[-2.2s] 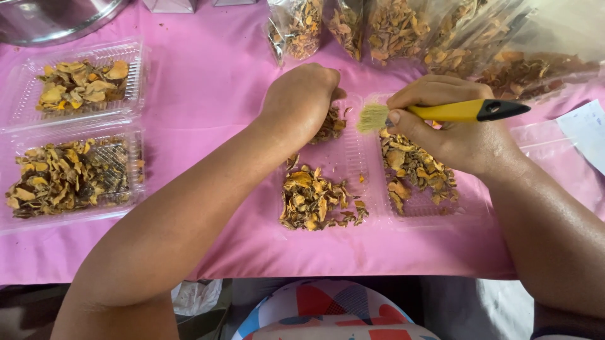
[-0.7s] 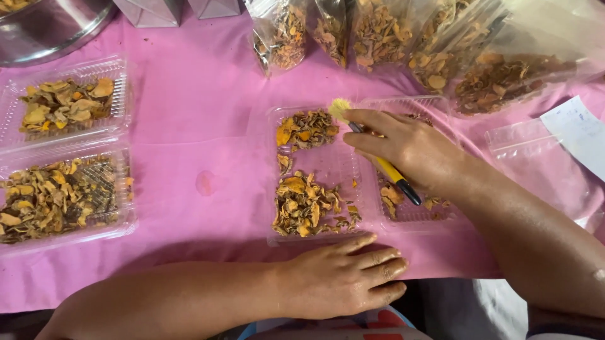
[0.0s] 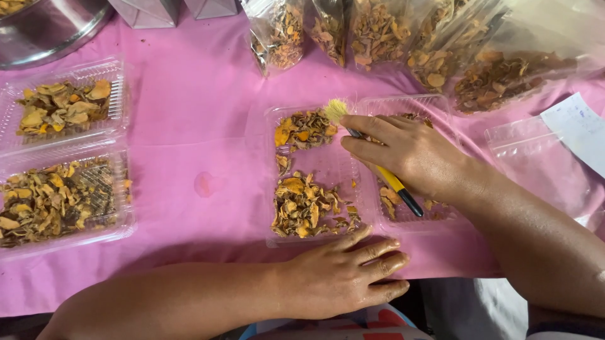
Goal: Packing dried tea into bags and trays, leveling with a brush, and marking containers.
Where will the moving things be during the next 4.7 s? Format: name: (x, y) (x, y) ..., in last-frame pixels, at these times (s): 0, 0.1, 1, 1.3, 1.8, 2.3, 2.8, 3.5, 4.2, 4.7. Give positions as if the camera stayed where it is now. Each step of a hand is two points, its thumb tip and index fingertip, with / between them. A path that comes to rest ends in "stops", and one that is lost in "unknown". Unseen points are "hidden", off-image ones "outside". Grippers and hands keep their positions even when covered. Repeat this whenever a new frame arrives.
yellow-handled paintbrush: (380, 166) (381, 166) (397, 152) (427, 131) (391, 157) (399, 150) (395, 148) (392, 150) (407, 146) (412, 175)
left hand: (381, 289)/(403, 285) (381, 291)/(404, 286) (392, 327)/(403, 313) (391, 266)/(387, 260) (382, 283)/(372, 287) (388, 299)/(390, 291) (302, 205)/(312, 215) (290, 211)/(298, 224) (294, 196)/(293, 211) (311, 183)/(326, 177)
right hand: (389, 148)/(349, 145) (382, 149)/(349, 144) (362, 147)/(354, 131) (369, 135)/(366, 119) (351, 164)/(347, 155) (356, 159)/(352, 147) (358, 152)/(353, 143) (354, 156)/(351, 147) (366, 154)/(358, 138) (359, 185)/(354, 177)

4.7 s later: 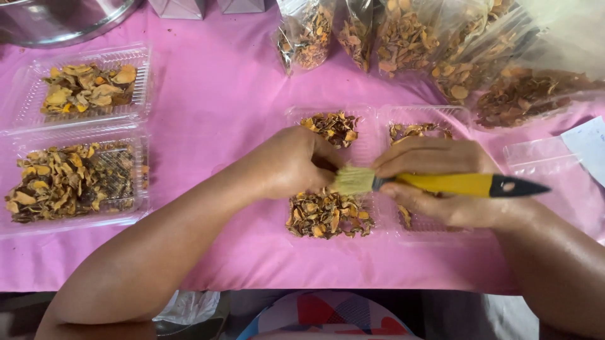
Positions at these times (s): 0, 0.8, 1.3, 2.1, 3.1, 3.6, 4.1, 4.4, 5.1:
yellow-handled paintbrush: (441, 183) (489, 120) (485, 115) (466, 129) (428, 150) (449, 183) (460, 143) (487, 118) (470, 128)
pinch of dried tea slices: (335, 176) (333, 149) hidden hidden hidden hidden hidden hidden hidden
left hand: (333, 184)/(347, 180) (342, 152)/(345, 135) (334, 113)/(343, 122) (321, 219)/(324, 232) (309, 213)/(333, 223) (338, 163)/(338, 134) (331, 157)/(339, 132) (333, 120)/(342, 100) (348, 164)/(345, 178)
right hand: (386, 190)/(380, 181) (422, 116)/(420, 110) (419, 110)/(418, 110) (406, 125)/(406, 122) (385, 150)/(383, 142) (396, 179)/(389, 177) (405, 139)/(403, 124) (428, 105)/(428, 99) (411, 122)/(409, 115)

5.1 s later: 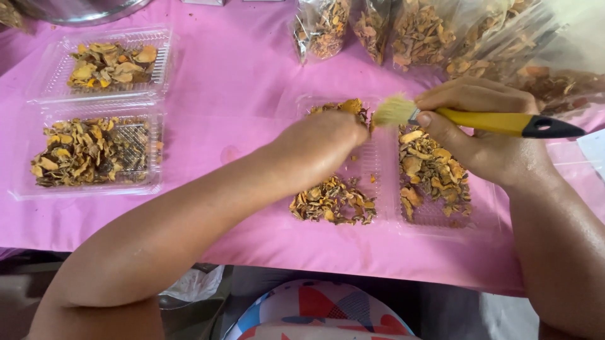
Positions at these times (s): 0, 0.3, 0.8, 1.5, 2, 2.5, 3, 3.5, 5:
yellow-handled paintbrush: (477, 120) (454, 130) (459, 125) (467, 163) (456, 157) (487, 104) (483, 107) (476, 114) (469, 116)
left hand: (354, 153)/(350, 166) (335, 196)/(341, 207) (336, 207)/(333, 197) (337, 179)/(345, 169) (340, 165)/(349, 155) (340, 116)/(346, 123) (339, 144)/(341, 160) (291, 180)/(302, 190) (304, 181)/(318, 188)
right hand: (419, 112)/(418, 105) (409, 127)/(408, 120) (411, 121)/(411, 115) (398, 172)/(393, 160) (399, 169)/(390, 154) (434, 99)/(431, 94) (430, 104)/(428, 97) (422, 112)/(418, 102) (416, 116)/(414, 107)

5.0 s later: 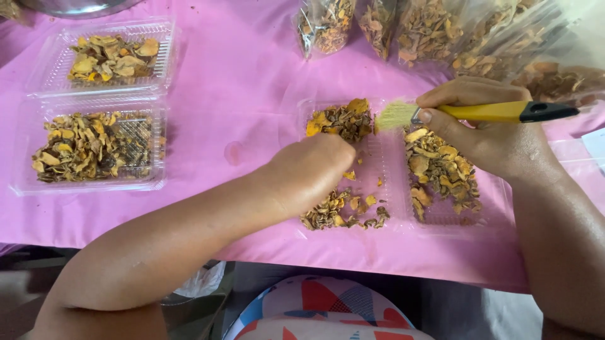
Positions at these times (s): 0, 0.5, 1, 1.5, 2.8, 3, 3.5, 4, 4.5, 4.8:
yellow-handled paintbrush: (475, 112) (464, 151) (516, 95) (504, 104) (491, 111) (488, 110) (486, 112) stops
left hand: (308, 178)/(322, 184) (349, 158)/(357, 142) (347, 131)/(351, 120) (361, 109)/(349, 117) (325, 180)/(333, 188) (303, 177)/(330, 186) (305, 186)/(330, 174) (316, 187)/(326, 200) (321, 194)/(326, 196) (319, 184)/(329, 184)
right hand: (422, 112)/(420, 103) (406, 157)/(401, 140) (451, 91)/(446, 79) (441, 97)/(440, 86) (427, 107)/(426, 96) (426, 107)/(425, 95) (427, 109)/(424, 96) (423, 111)/(423, 99) stops

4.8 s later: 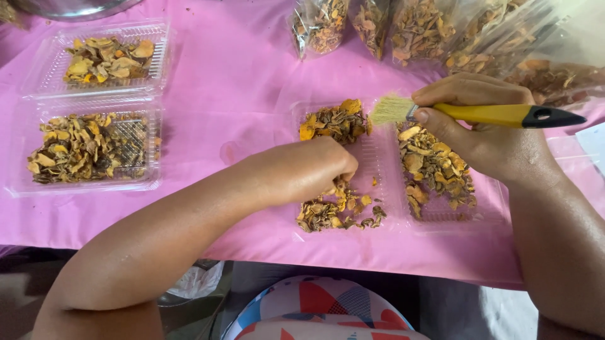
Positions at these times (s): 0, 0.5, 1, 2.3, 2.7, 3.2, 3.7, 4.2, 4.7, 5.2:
yellow-handled paintbrush: (476, 113) (456, 168) (460, 155) (497, 102) (492, 106) (481, 112) (478, 115) (451, 130) (447, 137) (456, 128)
pinch of dried tea slices: (340, 184) (338, 166) (345, 169) hidden hidden hidden hidden hidden hidden hidden
left hand: (315, 183)/(324, 183) (340, 162)/(353, 153) (344, 174)/(351, 162) (348, 110)/(347, 109) (306, 115)/(319, 126) (318, 190)/(328, 205) (357, 194)/(358, 199) (335, 210)/(345, 230) (335, 217)/(340, 231) (345, 234)/(379, 238)
right hand: (417, 111)/(416, 98) (397, 176)/(390, 162) (399, 167)/(392, 157) (435, 101)/(434, 92) (427, 109)/(427, 99) (419, 118)/(417, 104) (416, 118)/(416, 108) (412, 129)/(409, 120) (412, 134)/(406, 124) (410, 124)/(408, 115)

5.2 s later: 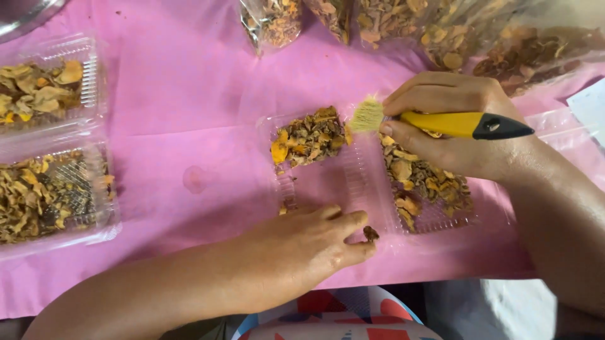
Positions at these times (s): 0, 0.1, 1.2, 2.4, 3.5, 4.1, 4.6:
yellow-handled paintbrush: (441, 123) (441, 121) (451, 132) (464, 169) (451, 131) stops
left hand: (332, 254)/(369, 252) (328, 251)/(368, 253) (306, 238)/(301, 249) (330, 184)/(339, 181) (308, 114)/(321, 99) (326, 168)/(347, 159) (321, 186)/(335, 190)
right hand: (388, 123)/(385, 113) (387, 122)/(384, 112) (396, 130)/(390, 119) (429, 174)/(415, 148) (403, 127)/(399, 112) (401, 129)/(397, 116) (399, 130)/(396, 116)

